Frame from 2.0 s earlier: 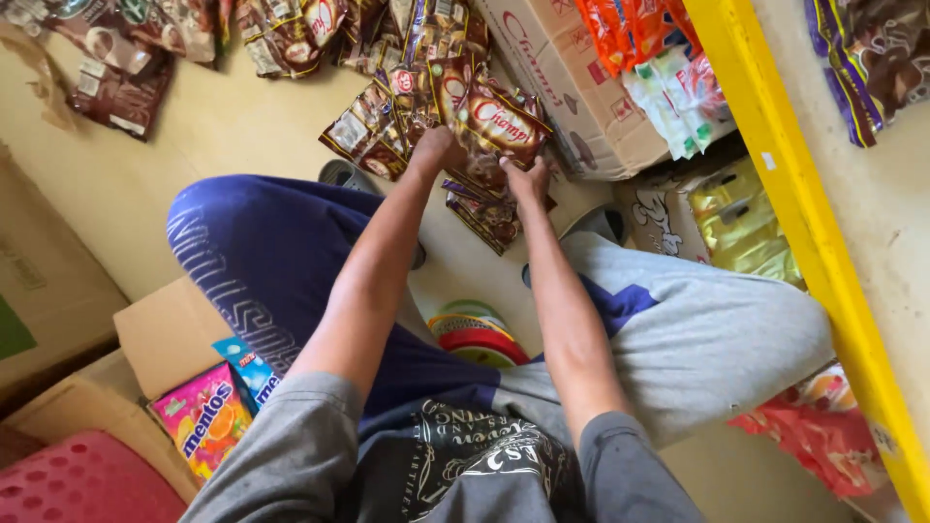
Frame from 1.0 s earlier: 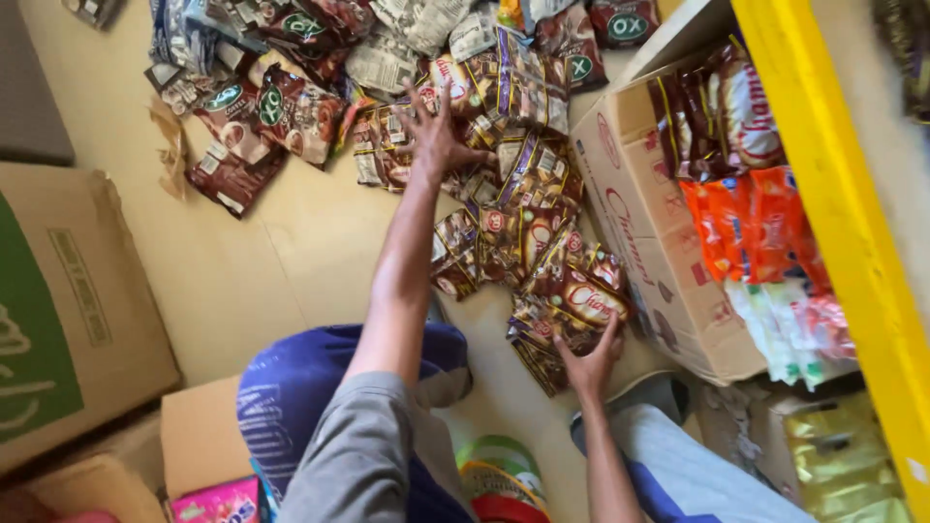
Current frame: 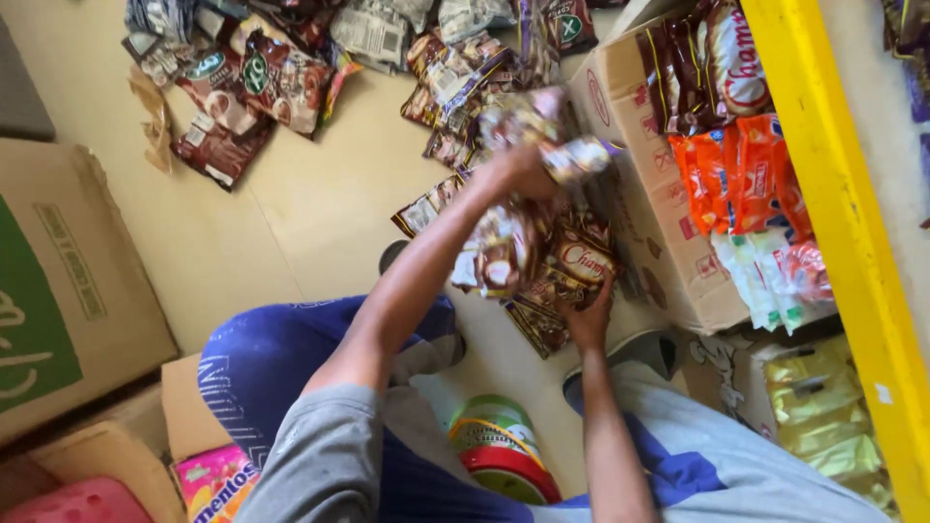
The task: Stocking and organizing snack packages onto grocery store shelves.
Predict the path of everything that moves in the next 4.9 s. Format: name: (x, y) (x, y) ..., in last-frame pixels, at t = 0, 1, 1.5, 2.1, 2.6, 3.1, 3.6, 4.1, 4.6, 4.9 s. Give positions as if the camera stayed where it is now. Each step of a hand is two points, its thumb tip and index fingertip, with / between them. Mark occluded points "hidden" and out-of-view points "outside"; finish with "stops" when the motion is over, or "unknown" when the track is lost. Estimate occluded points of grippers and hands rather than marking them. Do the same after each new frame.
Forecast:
brown Champi candy bag: hidden hidden hidden (574, 270) (582, 265) (552, 277) (565, 273) (588, 303) (621, 361) (646, 334)
brown Champi candy bag: (578, 160) (639, 269) (639, 269) (639, 269) (639, 269) (639, 269) (639, 269) (639, 269) (639, 269) hidden
brown Champi candy bag: (501, 250) (561, 321) (569, 311) (571, 329) (575, 321) (577, 354) (580, 413) outside stops
brown Champi candy bag: (533, 53) (533, 53) (541, 68) (572, 175) (568, 180) (515, 316) stops
left hand: (559, 190)/(541, 152) (534, 94)/(462, 76) (513, 105)/(475, 91) (519, 199)/(513, 208) (527, 190)/(499, 164) (511, 325)/(525, 284) (494, 289)/(486, 246) (533, 313)/(587, 256) (580, 400)/(610, 338) (600, 353)/(595, 311)
right hand: (553, 300)/(605, 270) (636, 305)/(623, 281) (627, 304)/(616, 279) (598, 301)/(604, 275) (615, 293)/(599, 294) (591, 279)/(611, 278) (545, 295)/(559, 296) (607, 331)/(621, 304) (631, 388)/(638, 360) (683, 366)/(783, 336)

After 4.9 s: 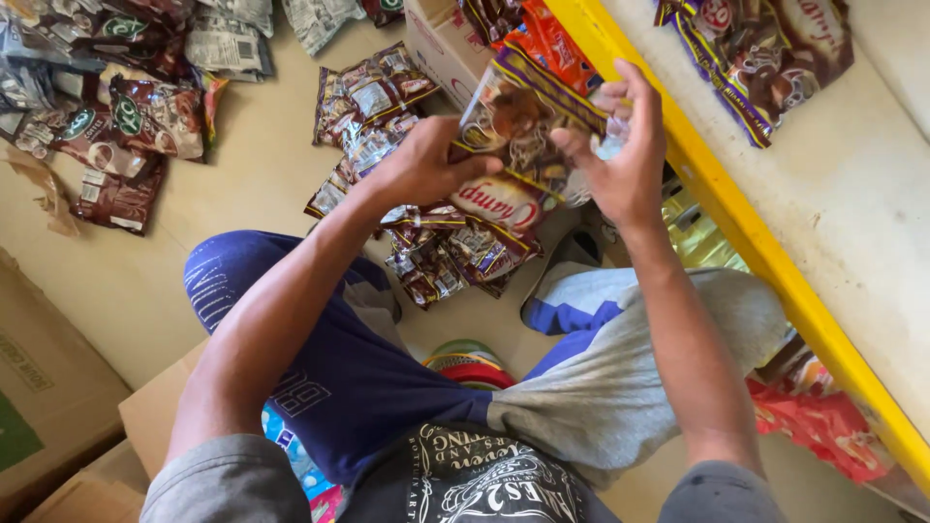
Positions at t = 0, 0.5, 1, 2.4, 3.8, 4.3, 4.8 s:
brown Champi candy bag: (523, 142) (521, 106) (515, 122) (524, 126) (519, 127) (519, 138) (527, 115)
left hand: (495, 170)/(486, 149) (493, 166)/(486, 129) (490, 170)/(486, 149) (462, 99)/(440, 55) (417, 74)/(545, 92) (446, 95)/(549, 139) (418, 57)/(534, 77)
right hand: (549, 143)/(597, 81) (529, 173)/(549, 105) (526, 176)/(531, 139) (539, 164)/(539, 133) (521, 159)/(589, 74) (508, 187)/(563, 98) (571, 147)/(633, 73)

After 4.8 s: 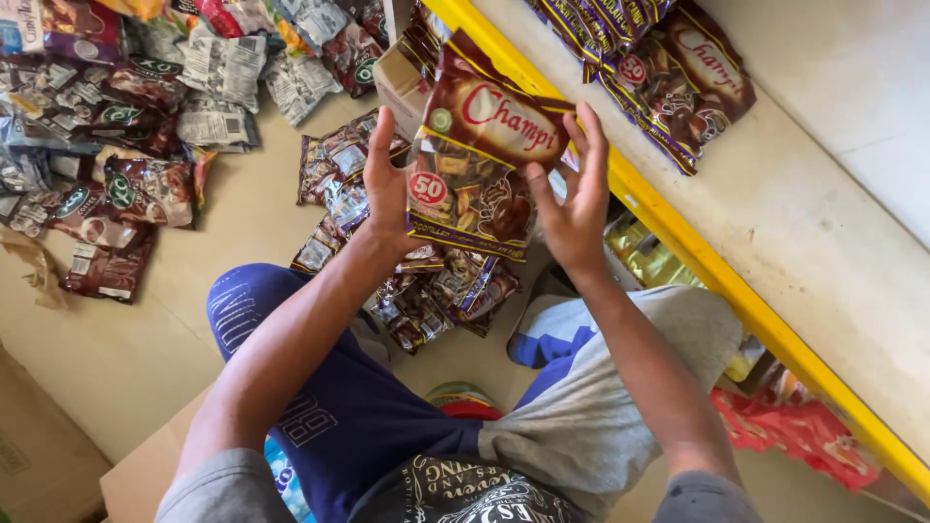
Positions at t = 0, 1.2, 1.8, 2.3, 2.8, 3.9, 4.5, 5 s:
brown Champi candy bag: (484, 153) (577, 82) (777, 10) (691, 61) (683, 66) (684, 59) (687, 96) (687, 96)
left hand: (382, 112)/(486, 120) (472, 166)/(483, 125) (632, 78)/(637, 57) (596, 115)/(596, 53) (601, 130)/(617, 71) (641, 163)/(655, 98) (506, 117)/(500, 62) (381, 183)/(366, 156)
right hand: (525, 176)/(571, 110) (614, 174)/(668, 81) (790, 115)/(893, 60) (708, 119)/(758, 90) (702, 131)/(741, 93) (708, 117)/(734, 85) (641, 127)/(659, 99) (462, 224)/(458, 208)

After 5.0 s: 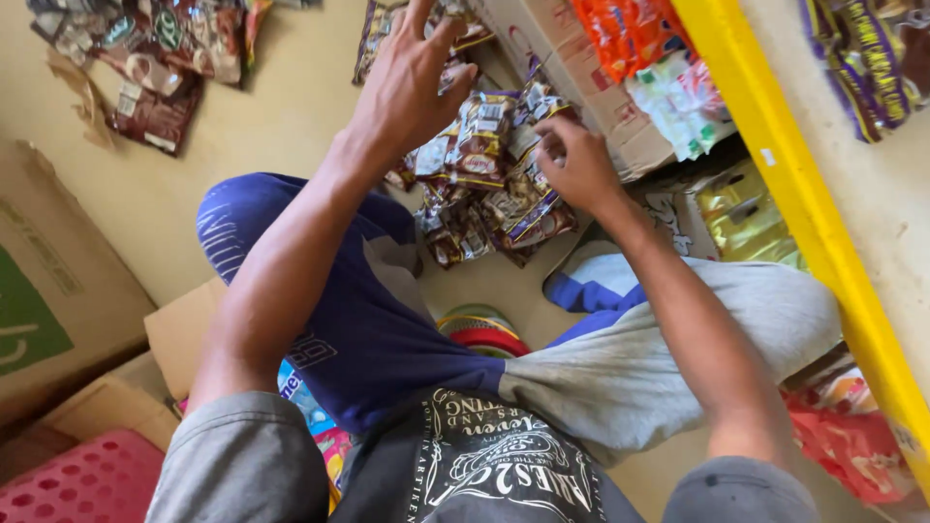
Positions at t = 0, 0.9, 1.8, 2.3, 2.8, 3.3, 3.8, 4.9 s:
brown Champi candy bag: (482, 139) (469, 126) (457, 120) (488, 63) (482, 73) (480, 71) (509, 48) (544, 71)
left hand: (471, 74)/(462, 33) (432, 153)/(424, 135) (448, 129)/(437, 111) (443, 49)/(444, 34) (442, 28)/(457, 41) (441, 29)/(459, 29) (474, 87)/(478, 65) (493, 98)/(513, 72)
right hand: (544, 146)/(543, 126) (486, 175)/(478, 173) (482, 152)/(487, 99) (511, 94)/(509, 64) (525, 75)/(511, 66) (546, 48)/(518, 61) (566, 26)/(547, 27) (571, 129)/(586, 72)

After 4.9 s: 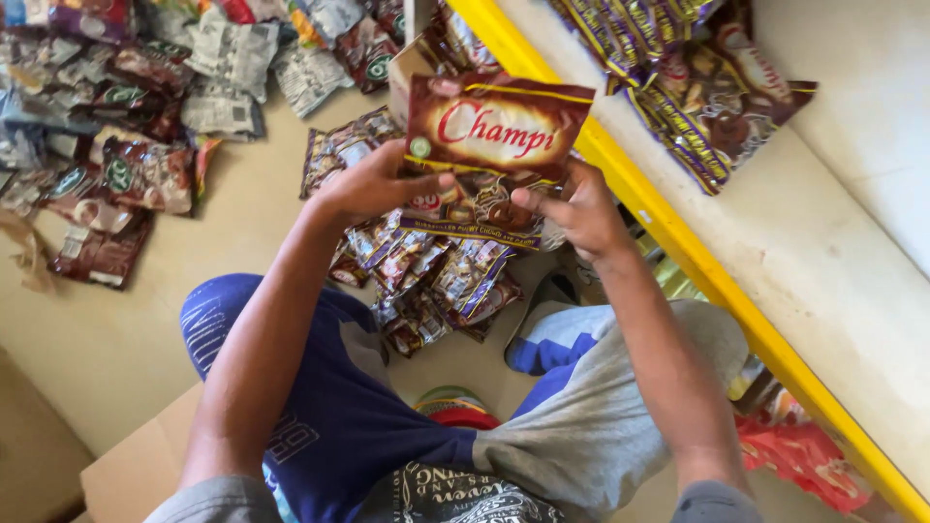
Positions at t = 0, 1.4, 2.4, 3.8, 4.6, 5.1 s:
brown Champi candy bag: (487, 160) (700, 80) (682, 88) (705, 62) (706, 94) (706, 94)
left hand: (452, 184)/(464, 164) (553, 89)/(556, 71) (584, 101)/(597, 82) (537, 114)/(553, 62) (407, 175)/(405, 140) (375, 243)/(362, 226)
right hand: (516, 198)/(519, 157) (700, 149)/(755, 100) (716, 149)/(748, 127) (664, 91)/(710, 47) (504, 200)/(502, 173) (508, 231)/(511, 199)

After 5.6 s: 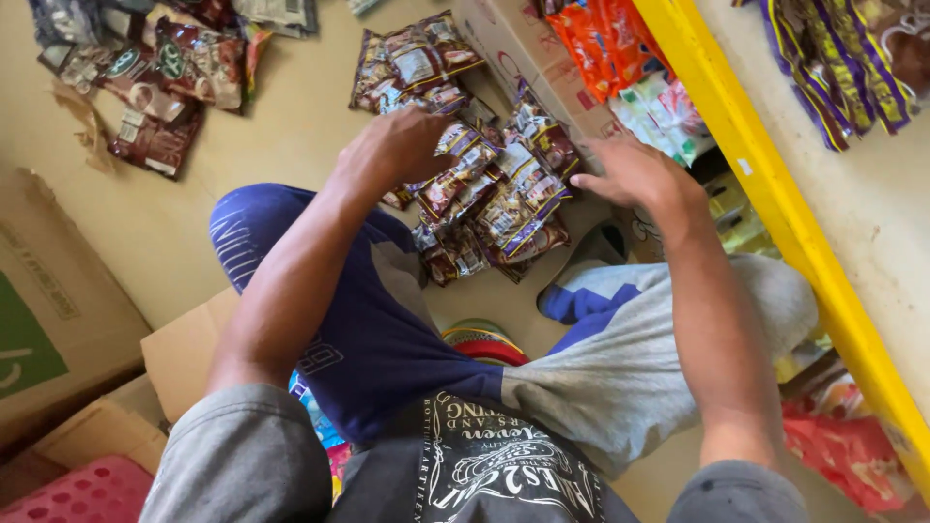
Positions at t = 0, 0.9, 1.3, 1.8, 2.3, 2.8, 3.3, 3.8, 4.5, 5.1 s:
brown Champi candy bag: (543, 134) (543, 134) (543, 134) (543, 134) (545, 133) (534, 161) (538, 118) (551, 85) (506, 85) (492, 62)
left hand: (454, 159)/(431, 142) (487, 185)/(472, 175) (563, 492)/(574, 462) (504, 457)/(508, 432) (482, 151)/(489, 127) (502, 153)/(523, 91) (531, 122)/(512, 118) (515, 56)/(518, 62) (506, 72)/(499, 58) (485, 45)/(492, 18)
right hand: (576, 180)/(584, 140) (562, 179)/(569, 151) (559, 185)/(567, 162) (566, 178)/(569, 155) (567, 147)/(559, 135) (557, 121)/(558, 72) (588, 75)/(612, 34) (562, 116)/(543, 83) (526, 145)/(519, 110) (544, 119)/(529, 80)

